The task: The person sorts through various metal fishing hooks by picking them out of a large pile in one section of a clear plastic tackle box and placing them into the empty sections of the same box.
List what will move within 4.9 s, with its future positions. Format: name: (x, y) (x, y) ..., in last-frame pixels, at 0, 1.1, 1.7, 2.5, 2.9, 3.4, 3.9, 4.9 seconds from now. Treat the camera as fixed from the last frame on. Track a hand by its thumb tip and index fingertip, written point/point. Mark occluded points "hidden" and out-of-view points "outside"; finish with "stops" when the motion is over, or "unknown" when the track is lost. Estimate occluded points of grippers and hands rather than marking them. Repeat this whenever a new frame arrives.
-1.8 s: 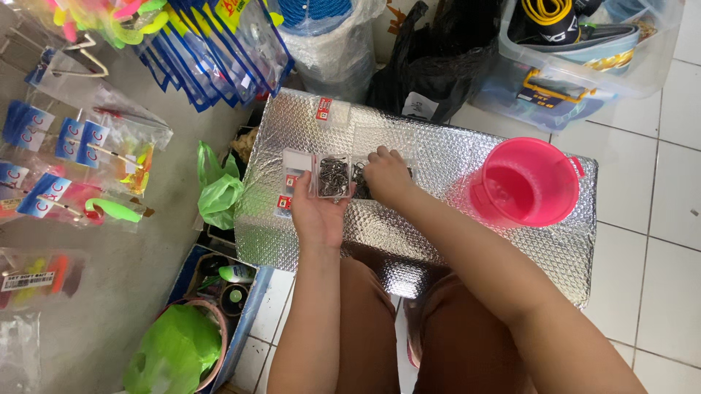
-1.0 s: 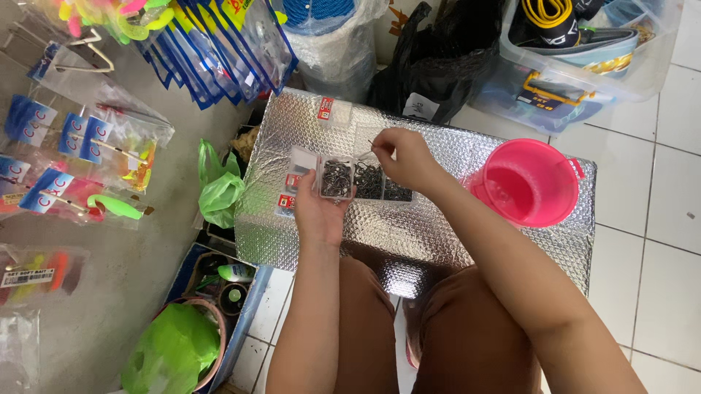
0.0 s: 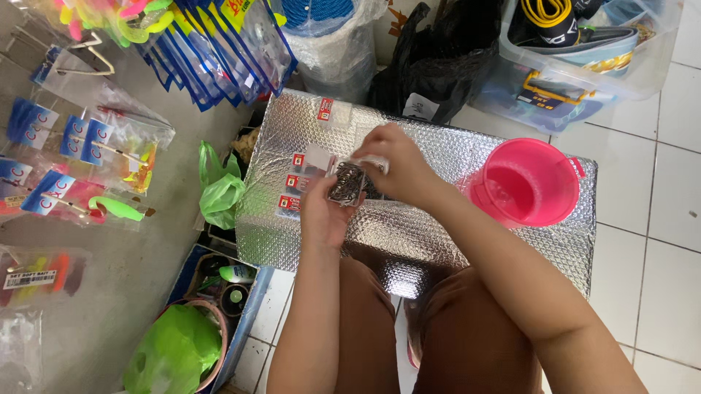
right hand: (361, 162)/(355, 160) (372, 162)/(371, 160) (375, 157)/(374, 154) (393, 179)/(399, 176) (385, 183)/(390, 180) (381, 181)/(382, 175) (382, 146)/(381, 146) (373, 145)/(368, 154)

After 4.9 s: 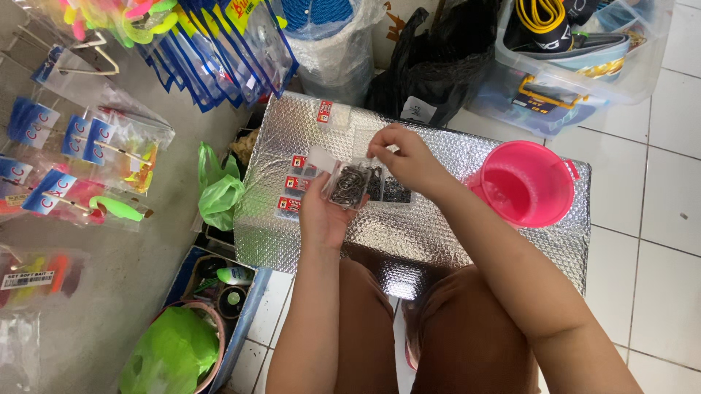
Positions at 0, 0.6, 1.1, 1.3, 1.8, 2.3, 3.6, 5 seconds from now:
left hand: (325, 174)/(335, 168) (318, 176)/(322, 174) (316, 177)/(325, 171) (317, 178)/(326, 173) (323, 173)/(338, 170) (329, 184)/(322, 173) (343, 192)/(335, 172) (335, 190)/(329, 170)
right hand: (374, 147)/(369, 156) (403, 183)/(407, 178) (406, 188)/(406, 195) (401, 192)/(403, 200) (376, 146)/(370, 152) (370, 175)/(368, 168) (352, 170)/(351, 165) (368, 164)/(370, 158)

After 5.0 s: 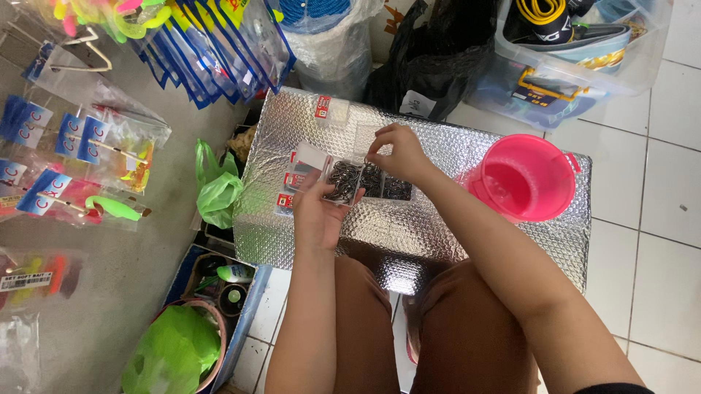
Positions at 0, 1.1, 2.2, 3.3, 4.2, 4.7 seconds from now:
right hand: (368, 159)/(369, 153) (360, 157)/(355, 154) (365, 172)/(366, 171) (376, 171)/(370, 166) (360, 163)/(348, 153) (353, 174)/(344, 166)

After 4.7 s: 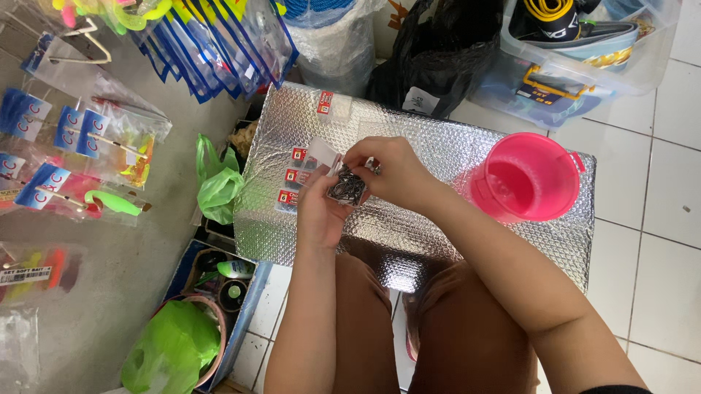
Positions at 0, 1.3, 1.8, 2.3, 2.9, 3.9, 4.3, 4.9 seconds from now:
left hand: (335, 178)/(333, 164) (331, 172)/(323, 165) (325, 169)/(329, 165) (324, 169)/(333, 165) (332, 177)/(326, 166) (335, 174)/(331, 164) (343, 177)/(334, 164) (340, 169)/(327, 162)
right hand: (355, 171)/(346, 163) (372, 173)/(369, 173) (368, 131)/(367, 125) (356, 146)/(349, 144) (376, 172)/(376, 170) (358, 166)/(350, 157) (356, 178)/(345, 162) (372, 135)/(367, 128)

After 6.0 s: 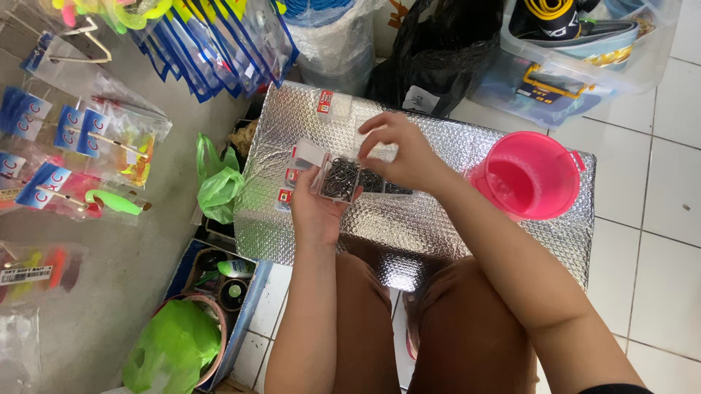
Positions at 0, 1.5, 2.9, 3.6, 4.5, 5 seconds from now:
metal fishing hook: hidden (372, 149) (340, 164) hidden hidden hidden
left hand: (315, 167)/(328, 160) (325, 177)/(321, 165) (340, 168)/(330, 158) (334, 172)/(320, 161) (328, 173)/(319, 162) (324, 163)/(338, 163)
right hand: (361, 162)/(360, 159) (372, 138)/(371, 133) (344, 161)/(341, 152) (369, 146)/(367, 145) (373, 161)/(370, 156) (353, 163)/(351, 152)

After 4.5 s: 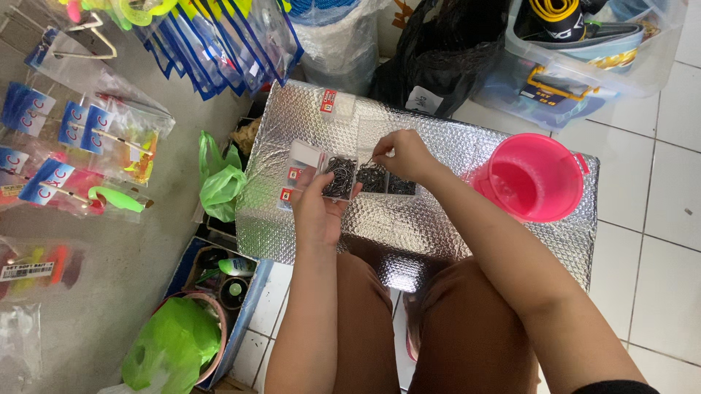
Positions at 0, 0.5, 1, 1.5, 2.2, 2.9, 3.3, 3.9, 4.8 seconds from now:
left hand: (332, 173)/(324, 161) (328, 162)/(342, 162) (336, 173)/(333, 167) (328, 175)/(326, 164) (327, 175)/(325, 167) (327, 174)/(325, 165) (327, 174)/(326, 163) (326, 171)/(333, 160) (323, 163)/(341, 153)
right hand: (377, 161)/(374, 156) (358, 163)/(356, 151) (364, 147)/(358, 140) (375, 174)/(372, 171) (376, 157)/(375, 154) (382, 182)/(377, 182) (375, 165)/(379, 165) (353, 174)/(356, 169) (369, 153)/(363, 145)

